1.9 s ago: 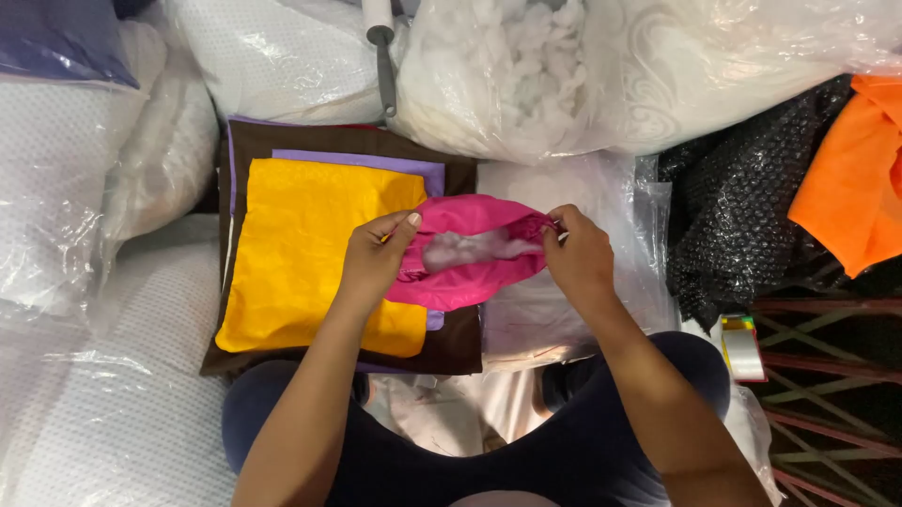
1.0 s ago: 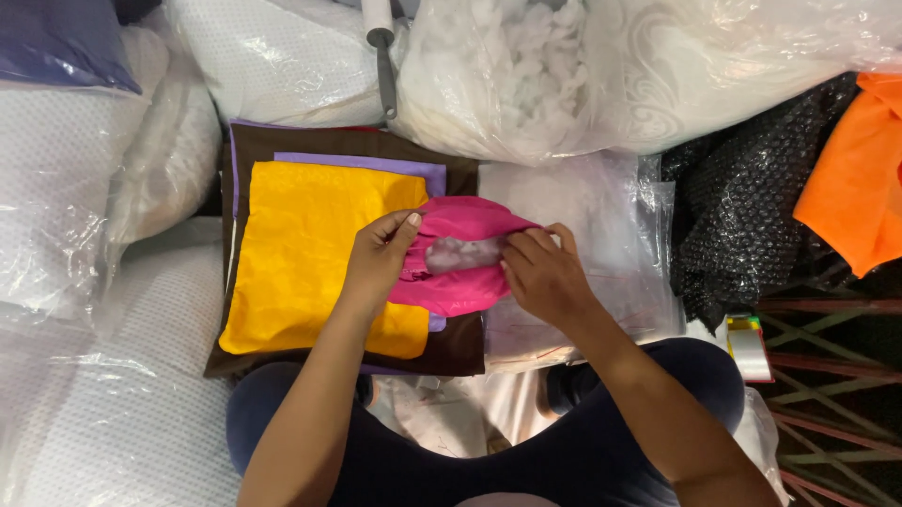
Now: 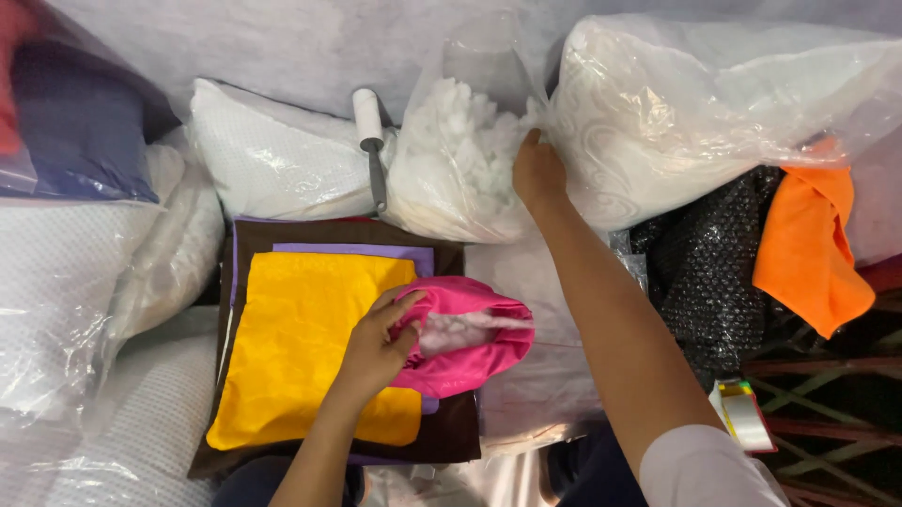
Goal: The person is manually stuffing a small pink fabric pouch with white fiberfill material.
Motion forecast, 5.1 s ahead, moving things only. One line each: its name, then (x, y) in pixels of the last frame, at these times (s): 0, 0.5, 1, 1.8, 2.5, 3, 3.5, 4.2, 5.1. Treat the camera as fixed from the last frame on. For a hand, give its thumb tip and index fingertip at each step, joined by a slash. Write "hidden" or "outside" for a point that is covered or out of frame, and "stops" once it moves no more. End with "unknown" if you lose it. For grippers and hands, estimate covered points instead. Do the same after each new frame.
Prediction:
pink fabric pouch: (457, 335) (454, 335) (444, 330) stops
white fiberfill tuft: hidden (533, 125) (464, 310) (445, 312) hidden hidden hidden hidden hidden
left hand: (414, 331)/(427, 296) (416, 332)/(423, 288) (413, 331)/(416, 282) (415, 338)/(422, 284) (409, 332)/(413, 281) (414, 332)/(416, 286) (415, 334)/(415, 282) (469, 369)/(467, 349) (395, 329)/(391, 323)
right hand: (526, 162)/(539, 135) (542, 147)/(536, 145) (496, 324)/(489, 316) (482, 337)/(451, 310) (472, 363)/(448, 350) (476, 361)/(467, 346) (509, 331)/(511, 323) (513, 320)/(515, 321) (516, 323)/(520, 312)

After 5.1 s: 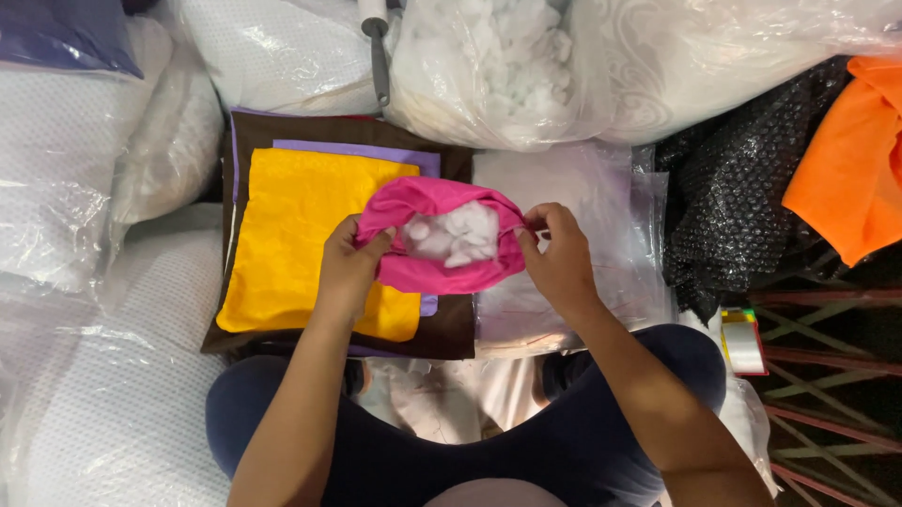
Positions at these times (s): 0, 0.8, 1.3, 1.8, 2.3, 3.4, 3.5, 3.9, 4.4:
pink fabric pouch: (444, 235) (436, 245) (433, 237) (434, 241) (425, 231) (433, 228) (433, 224) (430, 227) (421, 231)
white fiberfill tuft: hidden hidden hidden hidden hidden (545, 3) outside (556, 8) (419, 233)
left hand: (396, 228)/(392, 223) (385, 222)/(387, 222) (393, 220)/(384, 205) (384, 218)/(375, 195) (367, 197)/(374, 188) (382, 221)/(390, 180) (383, 220)/(387, 174) (375, 227)/(380, 175) (364, 243)/(377, 189)
right hand: (521, 232)/(526, 221) (489, 260)/(476, 252) (474, 264)/(465, 256) (432, 295)/(413, 273) (455, 274)/(444, 232) (544, 5)/(541, 6) outside (592, 10)/outside (446, 234)/(445, 211)

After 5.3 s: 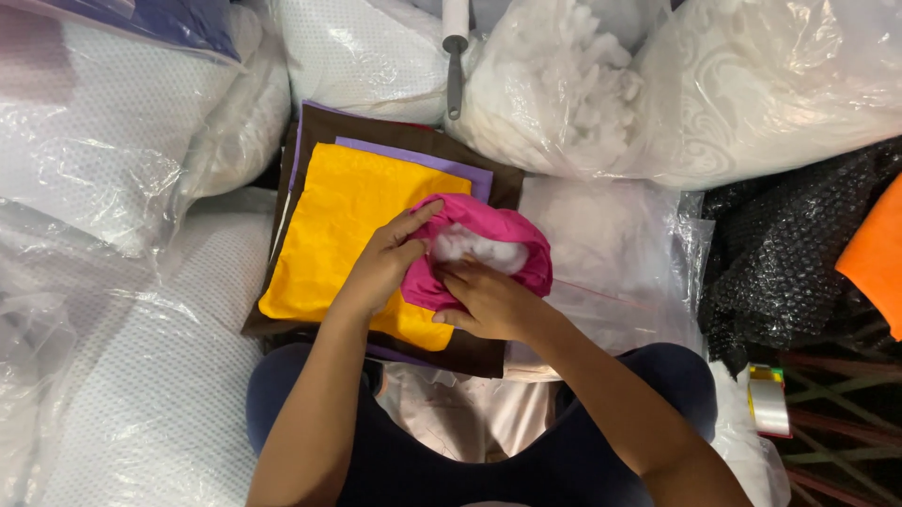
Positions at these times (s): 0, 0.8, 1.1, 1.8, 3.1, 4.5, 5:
pink fabric pouch: (476, 252) (480, 260) (488, 254) (496, 253) (487, 250) (489, 263) (497, 272)
left hand: (425, 250)/(442, 201) (421, 256)/(408, 203) (429, 233)/(433, 210) (448, 215)/(447, 203) (450, 216)/(451, 205) (454, 226)/(455, 212) (461, 233)/(464, 219)
right hand: (430, 316)/(435, 277) (552, 267)/(552, 267) (561, 271)/(574, 260) (633, 174)/(638, 160) (544, 274)/(540, 259) (553, 300)/(550, 296) (570, 280)/(574, 275)

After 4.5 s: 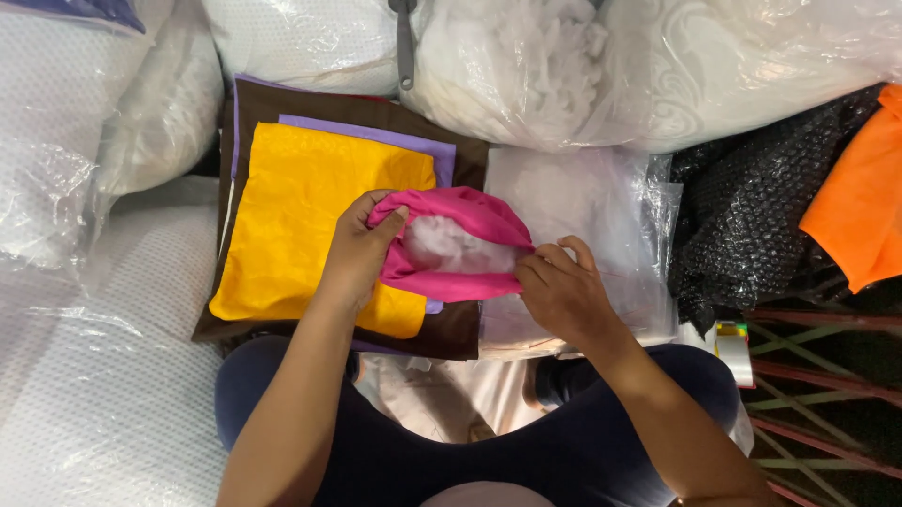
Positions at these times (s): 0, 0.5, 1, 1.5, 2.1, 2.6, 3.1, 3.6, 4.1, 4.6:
pink fabric pouch: (451, 245) (460, 254) (471, 256) (461, 256) (464, 254) (472, 256) (471, 257) (470, 258) (472, 255) (457, 248)
white fiberfill tuft: hidden hidden hidden hidden hidden hidden hidden hidden outside (478, 222)
left hand: (409, 210)/(410, 193) (417, 217)/(420, 201) (429, 224)/(429, 203) (413, 214)/(412, 197) (433, 216)/(436, 210) (421, 209)/(426, 199) (420, 213)/(425, 204) (418, 214)/(424, 202) (422, 208)/(427, 198) (415, 207)/(417, 195)
right hand: (522, 278)/(518, 273) (538, 255)/(541, 250) (531, 265)/(551, 239) (500, 305)/(494, 277) (491, 307)/(479, 266) (535, 198)/(533, 166) outside (537, 83)/(532, 82) (631, 21)/(654, 20) (489, 236)/(501, 240)

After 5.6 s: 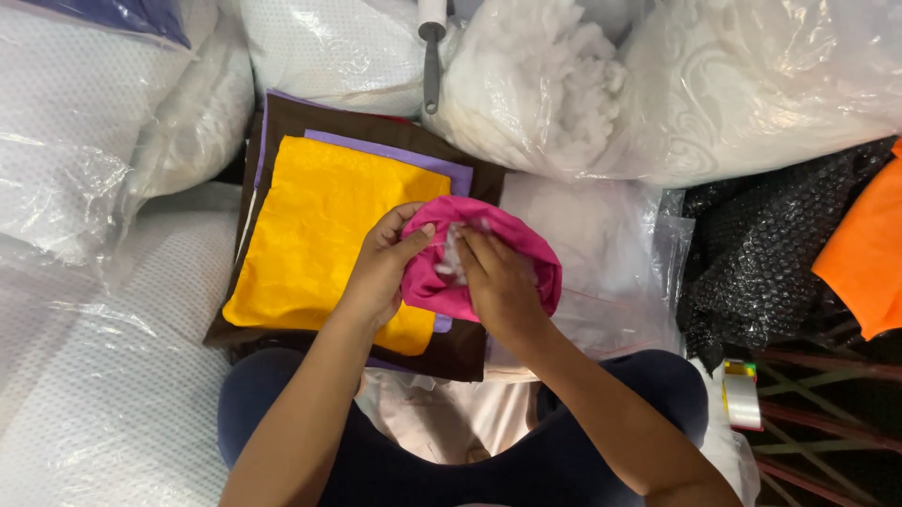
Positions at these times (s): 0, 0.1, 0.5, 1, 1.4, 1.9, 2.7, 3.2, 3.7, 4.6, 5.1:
pink fabric pouch: (479, 261) (474, 259) (476, 261) (477, 281) (476, 284) (499, 284) (480, 251) (477, 250) (465, 252) (455, 256) (457, 257)
white fiberfill tuft: hidden hidden hidden hidden hidden hidden (612, 20) (612, 30) (454, 232) hidden hidden
left hand: (434, 231)/(436, 208) (424, 225)/(425, 204) (422, 225)/(425, 206) (408, 257)/(413, 237) (408, 265)/(404, 243) (445, 231)/(456, 229) (418, 217)/(425, 212) (422, 221)/(430, 214) (413, 223)/(413, 210) (404, 252)/(397, 205) (401, 254)/(394, 210)
right hand: (462, 257)/(454, 238) (471, 270)/(464, 248) (477, 270)/(463, 246) (463, 291)/(449, 276) (500, 277)/(491, 260) (586, 116)/(575, 118) (607, 14)/(607, 8) (642, 9)/outside (469, 259)/(467, 248) (435, 287)/(420, 273) (440, 281)/(424, 264)

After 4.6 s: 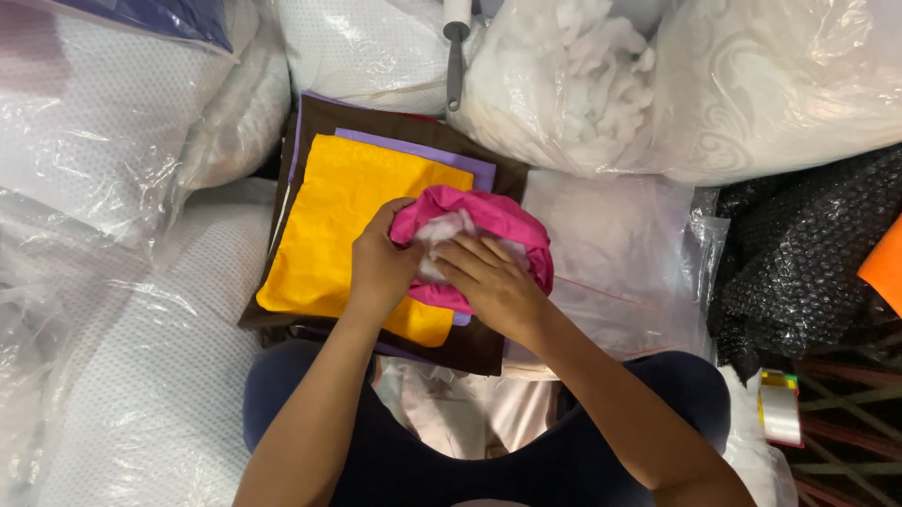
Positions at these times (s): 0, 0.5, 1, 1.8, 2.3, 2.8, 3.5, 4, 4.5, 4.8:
pink fabric pouch: (471, 249) (473, 250) (478, 253) (492, 253) (500, 254) (485, 252) (479, 248) (476, 250) (486, 256) (486, 255)
left hand: (422, 244)/(416, 198) (419, 246)/(413, 203) (434, 252)/(413, 215) (433, 255)/(418, 211) (461, 258)/(436, 203) (452, 241)/(421, 219) (431, 236)/(424, 221) (419, 251)/(415, 212) (445, 237)/(429, 227) (428, 213)/(427, 239)
right hand: (451, 278)/(436, 265) (455, 273)/(440, 256) (446, 322)/(446, 278) (477, 292)/(471, 295) (501, 280)/(487, 279) (481, 285)/(465, 272) (460, 283)/(443, 265) (527, 274)/(551, 241) (565, 242)/(570, 240) (572, 235)/(569, 242)

